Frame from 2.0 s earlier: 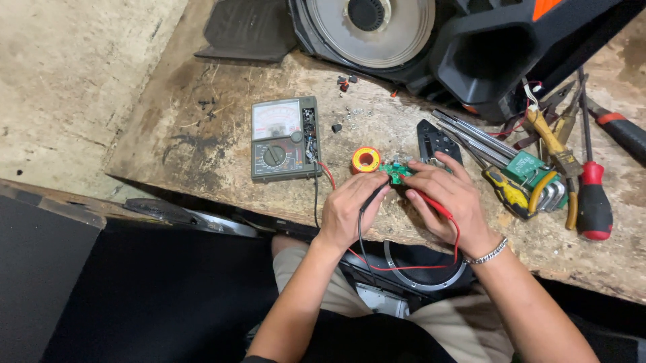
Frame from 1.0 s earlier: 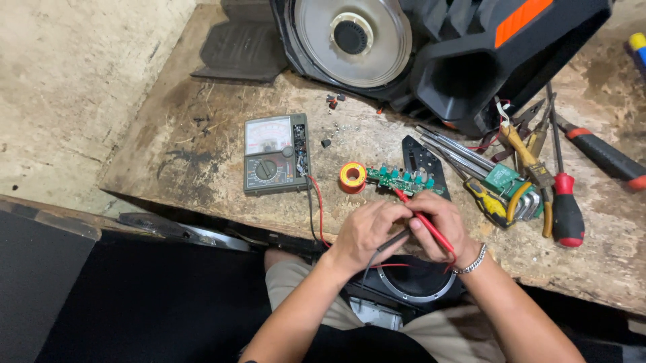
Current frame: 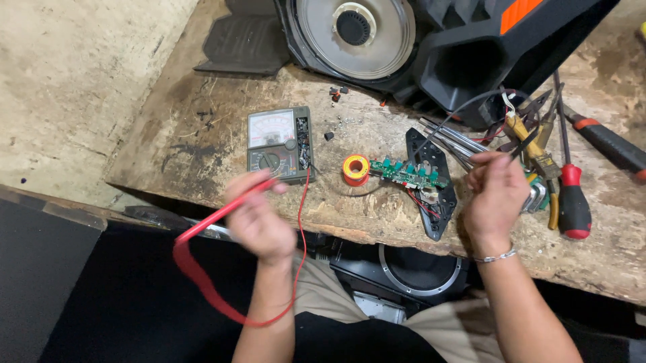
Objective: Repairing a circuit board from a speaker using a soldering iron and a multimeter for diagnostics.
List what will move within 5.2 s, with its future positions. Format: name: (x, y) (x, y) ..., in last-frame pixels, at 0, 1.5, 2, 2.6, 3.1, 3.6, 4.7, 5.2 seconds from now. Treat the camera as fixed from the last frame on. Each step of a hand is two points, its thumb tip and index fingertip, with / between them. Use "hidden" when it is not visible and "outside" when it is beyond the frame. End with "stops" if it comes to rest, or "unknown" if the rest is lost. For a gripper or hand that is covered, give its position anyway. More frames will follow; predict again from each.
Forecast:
red multimeter probe: (227, 210) (357, 190) (359, 192) (359, 192) (359, 188) (356, 190) (379, 175) (386, 157)
black multimeter probe: (521, 147) (420, 200) (420, 199) (419, 199) (456, 177) (441, 184) (435, 191) (435, 190)
left hand: (251, 194)/(262, 178) (378, 179)/(377, 175) (380, 182)/(378, 178) (380, 183)/(379, 179) (379, 181)/(378, 175) (378, 180)/(376, 172) (401, 171)/(398, 167) (403, 160)/(399, 158)
right hand: (499, 156)/(475, 158) (399, 190)/(397, 184) (398, 189)/(396, 185) (397, 190)/(395, 184) (441, 168)/(434, 152) (424, 176)/(421, 154) (416, 181)/(416, 177) (417, 181)/(415, 176)

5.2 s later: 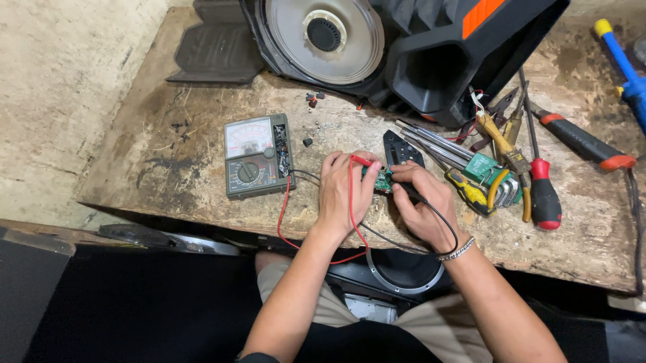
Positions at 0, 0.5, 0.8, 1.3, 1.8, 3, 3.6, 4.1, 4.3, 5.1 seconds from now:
red multimeter probe: (362, 161) (367, 168) (368, 169) (399, 251) hidden hidden hidden hidden hidden hidden
black multimeter probe: (412, 192) (411, 191) (412, 193) (431, 155) (425, 174) hidden hidden hidden hidden hidden
green circuit board: (384, 180) (384, 181) (385, 181) (389, 175) (395, 171) (393, 196) (395, 192) (396, 194) (396, 192) (395, 188)
black and orange utility knife: (577, 138) (577, 138) (577, 138) (577, 138) (577, 138) (437, 235) (430, 237) (423, 240) (426, 229) (414, 243)
left hand: (378, 164)/(375, 162) (382, 168)/(379, 165) (382, 169)/(379, 166) (375, 231)/(395, 219) (380, 180)/(377, 166) (389, 214)/(380, 180) (386, 208)/(378, 178) (385, 209)/(380, 179) (383, 204)/(378, 176) (371, 193)/(369, 171)
right hand: (393, 184)/(391, 179) (392, 182)/(391, 178) (392, 184)/(391, 180) (440, 164)/(432, 139) (504, 170)/(516, 151) (432, 243)/(431, 206) (415, 245)/(405, 205) (407, 244)/(399, 206) (414, 234)/(408, 197) (401, 233)/(401, 198)

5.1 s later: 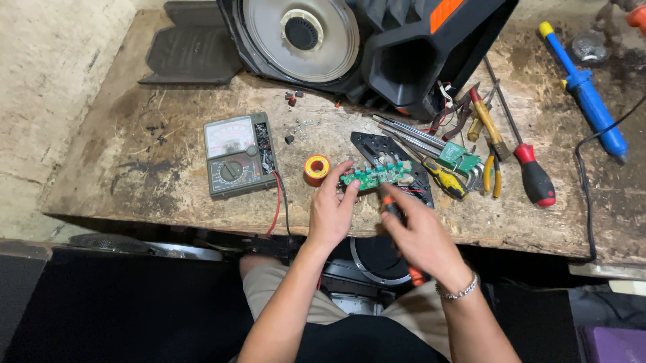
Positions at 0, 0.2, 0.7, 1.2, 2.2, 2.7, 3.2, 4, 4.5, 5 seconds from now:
green circuit board: (376, 176) (378, 177) (378, 176) (379, 178) (376, 173) (366, 168) (361, 156) stops
black and orange utility knife: (398, 227) (399, 227) (392, 234) (390, 234) (392, 224) (389, 215) (380, 207) (379, 210) (378, 212) (386, 209)
left hand: (354, 183)/(351, 163) (355, 183)/(350, 163) (355, 184)/(351, 164) (353, 182)/(350, 165) (349, 179)/(347, 162) (339, 176)/(335, 158) (336, 163)/(331, 151) (333, 164)/(327, 152) stops
right hand: (385, 217)/(382, 185) (387, 217)/(383, 185) (383, 223)/(378, 190) (379, 226)/(376, 191) (373, 218)/(374, 180) (372, 210)/(373, 174) (363, 194)/(367, 158) (361, 201)/(363, 166) (369, 200)/(366, 172) (384, 195)/(381, 172)

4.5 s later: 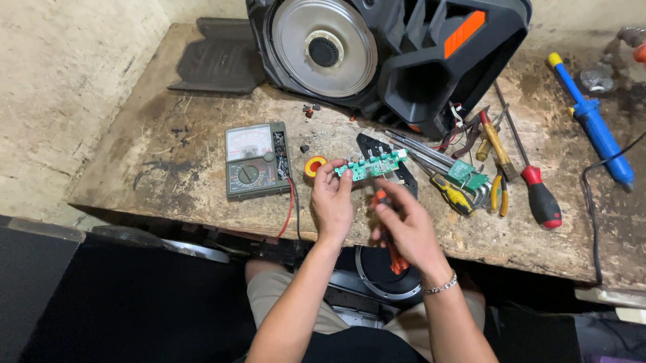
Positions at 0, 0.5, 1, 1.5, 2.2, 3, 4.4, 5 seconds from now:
black multimeter probe: hidden hidden (401, 223) (401, 223) (401, 223) (401, 223) (412, 177) (396, 179)
black and orange utility knife: (388, 220) (396, 218) (477, 155) (482, 182) stops
wooden brush with red tip: (497, 145) (497, 145) (515, 143) (533, 142) (404, 166) (497, 146) (511, 147) (511, 147)
left hand: (346, 174)/(340, 163) (347, 174)/(340, 163) (360, 180)/(342, 156) (363, 181)/(351, 155) (365, 187)/(349, 156) (366, 183)/(352, 160) (359, 181)/(353, 164) (359, 179)/(352, 161)
right hand: (379, 209)/(377, 182) (393, 205)/(392, 183) (485, 141)/(493, 117) (505, 138)/(522, 139) (389, 170)/(393, 166) (480, 151)/(514, 132) (392, 167)/(386, 164) (376, 171)/(372, 171)

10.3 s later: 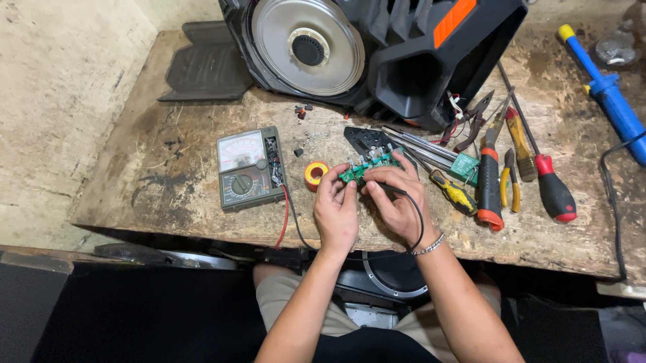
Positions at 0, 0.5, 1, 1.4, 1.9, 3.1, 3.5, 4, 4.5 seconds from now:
right hand: (368, 181)/(365, 182) (375, 176)/(370, 176) (364, 184)/(361, 182) (364, 184)/(361, 182) (364, 185)/(361, 183) (377, 176)/(373, 178) stops

